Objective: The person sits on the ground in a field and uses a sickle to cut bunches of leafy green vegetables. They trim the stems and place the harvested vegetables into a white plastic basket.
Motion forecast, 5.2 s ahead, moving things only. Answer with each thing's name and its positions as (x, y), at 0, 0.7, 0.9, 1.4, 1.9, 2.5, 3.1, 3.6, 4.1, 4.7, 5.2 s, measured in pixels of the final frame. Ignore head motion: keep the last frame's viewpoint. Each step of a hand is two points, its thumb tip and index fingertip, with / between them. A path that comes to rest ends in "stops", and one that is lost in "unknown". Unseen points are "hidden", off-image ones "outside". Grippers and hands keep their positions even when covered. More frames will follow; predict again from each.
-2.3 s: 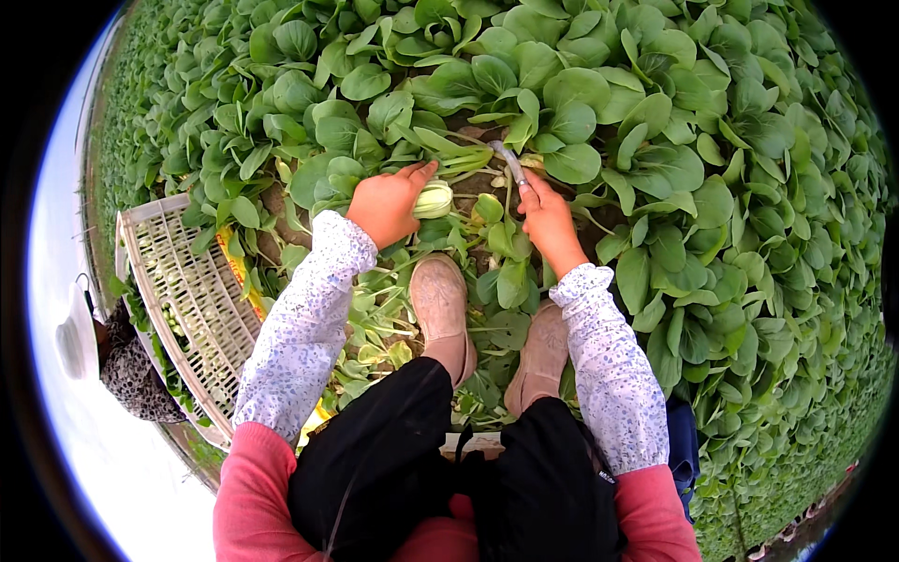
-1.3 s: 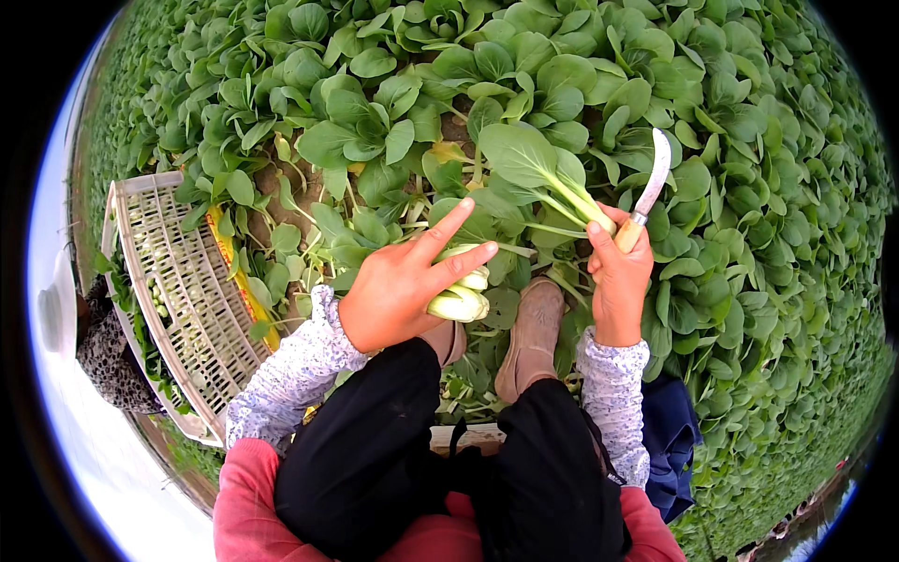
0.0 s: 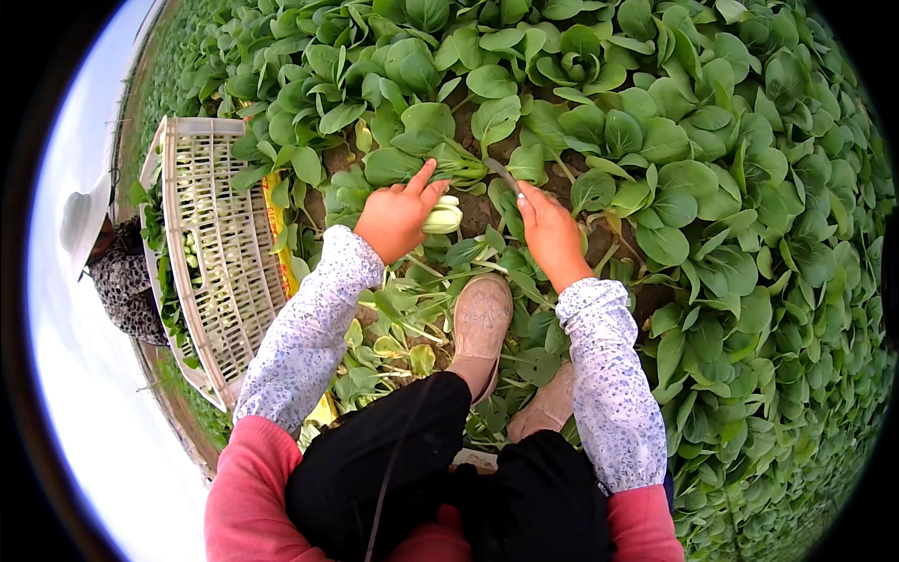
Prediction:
small sickle with wooden handle: (508, 178) (497, 206) (524, 221) (545, 247) (624, 223) hidden outside (216, 535) (249, 495) (122, 358) (203, 137)
bunch of bok choy: (440, 216) (421, 223) (439, 232) (441, 256) (436, 329) outside (251, 552) (247, 515) (289, 523) (211, 482) (188, 260)
low stool with pinkish seat: (476, 461) (476, 461) (476, 461) (476, 461) (476, 461) (476, 461) (476, 461) (476, 461) (476, 461) (435, 433) hidden
left hand: (414, 225)/(442, 182) (409, 237)/(433, 190) (420, 247)/(445, 200) (435, 267)/(449, 231) (441, 369)/(469, 287) unknown
right hand: (522, 201)/(523, 184) (510, 218)/(511, 206) (537, 241)/(537, 225) (556, 267)/(558, 245) (562, 289)/(578, 238) outside outside (247, 537)/(253, 488) (259, 516)/(239, 469) (439, 423)/(457, 421) (449, 363)/(467, 368)

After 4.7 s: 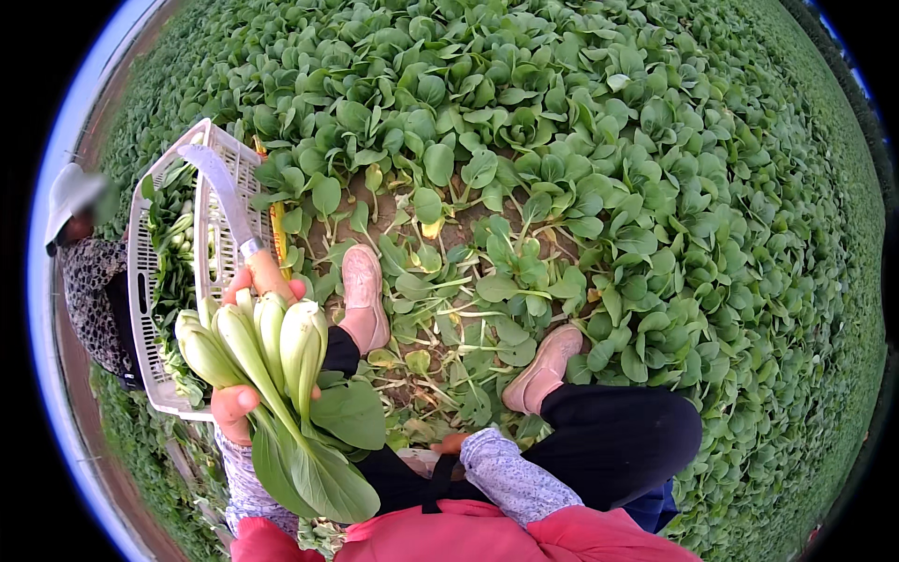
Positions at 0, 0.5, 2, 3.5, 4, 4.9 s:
small sickle with wooden handle: (239, 222) (314, 126) (293, 75) (307, 57) (529, 29) (575, 148)
bunch of bok choy: (278, 393) (316, 162) (305, 151) (266, 208) (139, 236) (188, 202)
low stool with pinkish seat: (421, 459) hidden hidden hidden (396, 306) (396, 306)
left hand: (250, 384)/(245, 272) (317, 177)/(308, 163) (294, 117)/(315, 107) (214, 194)/(275, 111) (109, 244)/(125, 210) (186, 230)/(183, 217)
right hand: (425, 446)/(439, 447) (426, 387)/(441, 395) (413, 366)/(421, 364) (321, 78)/(297, 108) (527, 42)/(490, 52) (572, 156)/(547, 160)

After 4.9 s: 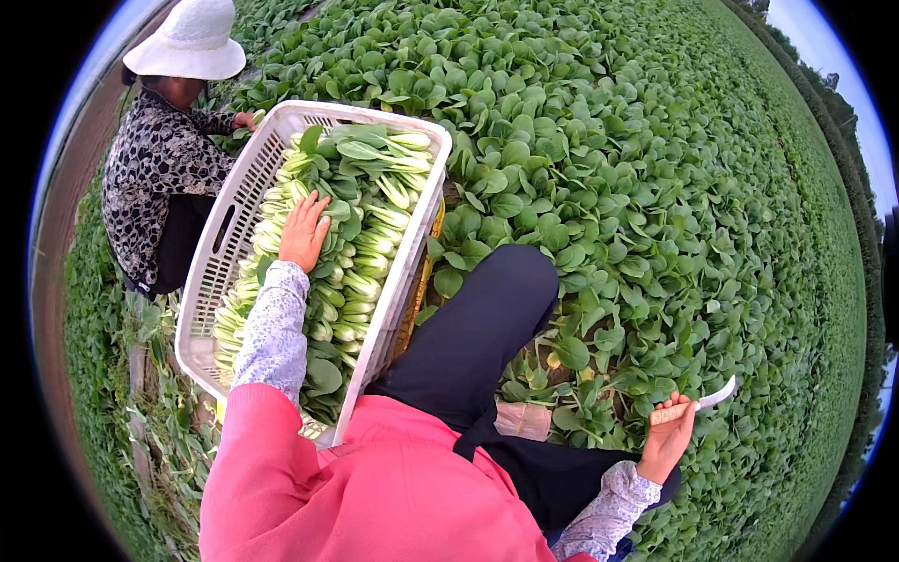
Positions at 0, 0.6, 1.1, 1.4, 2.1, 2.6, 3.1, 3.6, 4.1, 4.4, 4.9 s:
small sickle with wooden handle: (701, 402) outside (616, 557) (609, 546) (670, 545) (679, 500) (670, 478) (633, 432) (621, 411) (616, 402) (608, 409)
navy blue cloth bag: hidden outside (588, 560) (582, 557) (610, 515) (615, 514) (630, 489) (618, 485) stops
left hand: (326, 220)/(325, 200) (359, 210)/(360, 182) (382, 242)/(375, 223) (371, 243)/(369, 226) (386, 262)/(380, 241) (391, 271)/(386, 249) (376, 264)/(371, 241) (555, 286)/(582, 279) (623, 403)/(628, 406) (611, 368)/(618, 372) (607, 359)/(616, 368)
right hand: (697, 405)/(684, 397) (642, 551)/(642, 553) (595, 555)/(610, 560) (587, 548)/(601, 552) (658, 529)/(652, 536) (659, 497)/(655, 503) (654, 472)/(654, 476) (624, 440)/(619, 438) (598, 407)/(607, 404) (606, 412)/(611, 409) (605, 411)/(608, 408)

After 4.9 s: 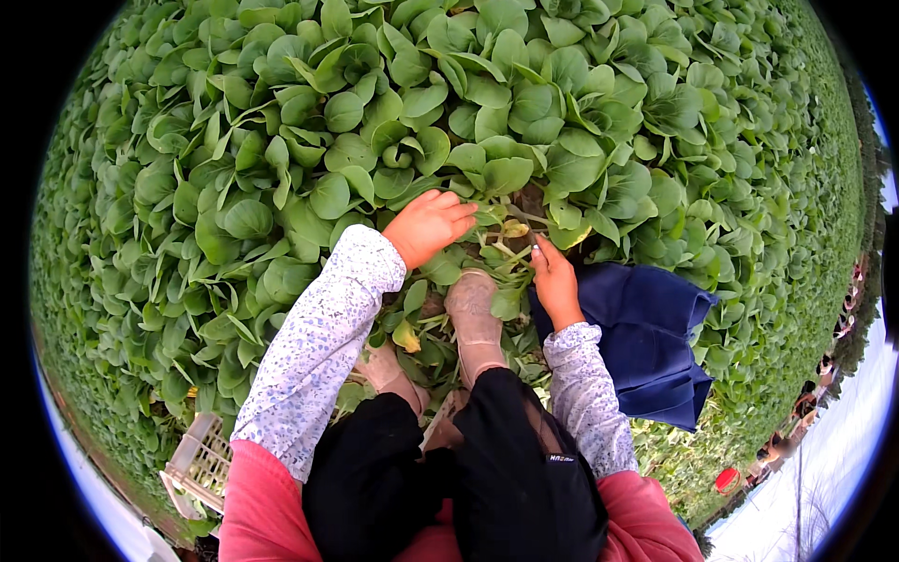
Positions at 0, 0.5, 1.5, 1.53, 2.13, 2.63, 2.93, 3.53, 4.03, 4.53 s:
small sickle with wooden handle: (532, 239) (549, 239) (582, 291) (582, 292) (585, 257) (503, 218) (498, 219) (541, 242) (565, 256) (506, 212)
bunch of bok choy: (480, 218) (482, 234) (509, 321) (508, 323) (479, 232) (428, 248) (429, 244) (435, 312) (491, 316) (427, 227)
left hand: (444, 233)/(468, 218) (457, 259)/(469, 255) (500, 334)/(528, 259) (504, 336)/(528, 255) (448, 223)/(460, 204) (407, 237)/(416, 219) (403, 238)/(417, 219) (446, 302)/(453, 275) (471, 329)/(507, 257) (403, 225)/(429, 191)
right hand: (531, 250)/(533, 234) (540, 261)/(539, 249) (534, 303)/(543, 298) (533, 307)/(540, 303) (575, 275)/(570, 291) (514, 237)/(516, 222) (503, 235)/(505, 223) (535, 263)/(515, 249) (516, 289)/(518, 280) (509, 233)/(516, 211)

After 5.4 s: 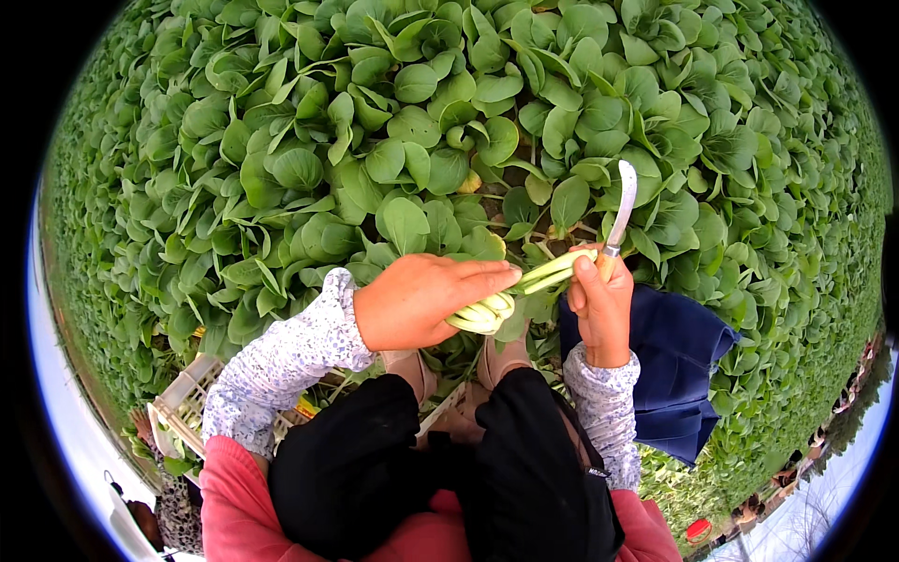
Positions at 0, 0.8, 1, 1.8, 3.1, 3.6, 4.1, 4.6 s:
small sickle with wooden handle: (617, 233) (505, 208) (490, 174) (513, 175) (616, 211) (531, 248) (596, 243) (445, 185)
bunch of bok choy: (480, 309) (445, 170) (418, 170) (412, 170) (419, 296) (467, 318) (473, 296) (388, 226)
left hand: (466, 313)/(516, 262) (409, 178)/(457, 131) (397, 184)/(429, 143) (401, 186)/(422, 146) (406, 309)/(445, 259) (469, 339)/(476, 273) (454, 316)/(478, 251) (369, 245)/(378, 194)
right hand: (579, 257)/(575, 249) (516, 227)/(514, 207) (498, 197)/(498, 178) (514, 190)/(518, 174) (549, 232)/(567, 203) (489, 294)/(496, 259) (536, 263)/(552, 253) (462, 200)/(458, 181)

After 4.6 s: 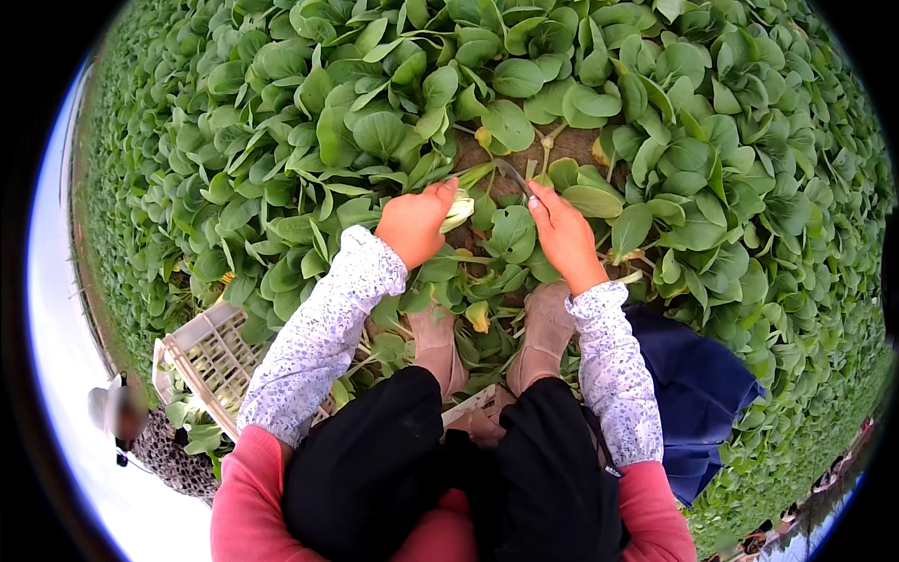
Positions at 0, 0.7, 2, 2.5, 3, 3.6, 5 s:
small sickle with wooden handle: (521, 184) (598, 196) (553, 195) (558, 195) (540, 298) (463, 241) (509, 212)
bunch of bok choy: (455, 212) (467, 266) (418, 272) (371, 270) (414, 283) (382, 302) (443, 347)
left hand: (431, 227)/(452, 177) (451, 285)/(499, 235) (419, 282)/(439, 178) (375, 279)/(391, 176) (409, 296)/(446, 209) (371, 322)/(396, 266) (422, 335)/(459, 318)
right hand: (536, 203)/(534, 183) (573, 225)/(563, 210) (513, 239)/(513, 223) (528, 234)/(547, 227) (550, 306)/(545, 292) (477, 252)/(472, 237) (484, 248)/(487, 231)

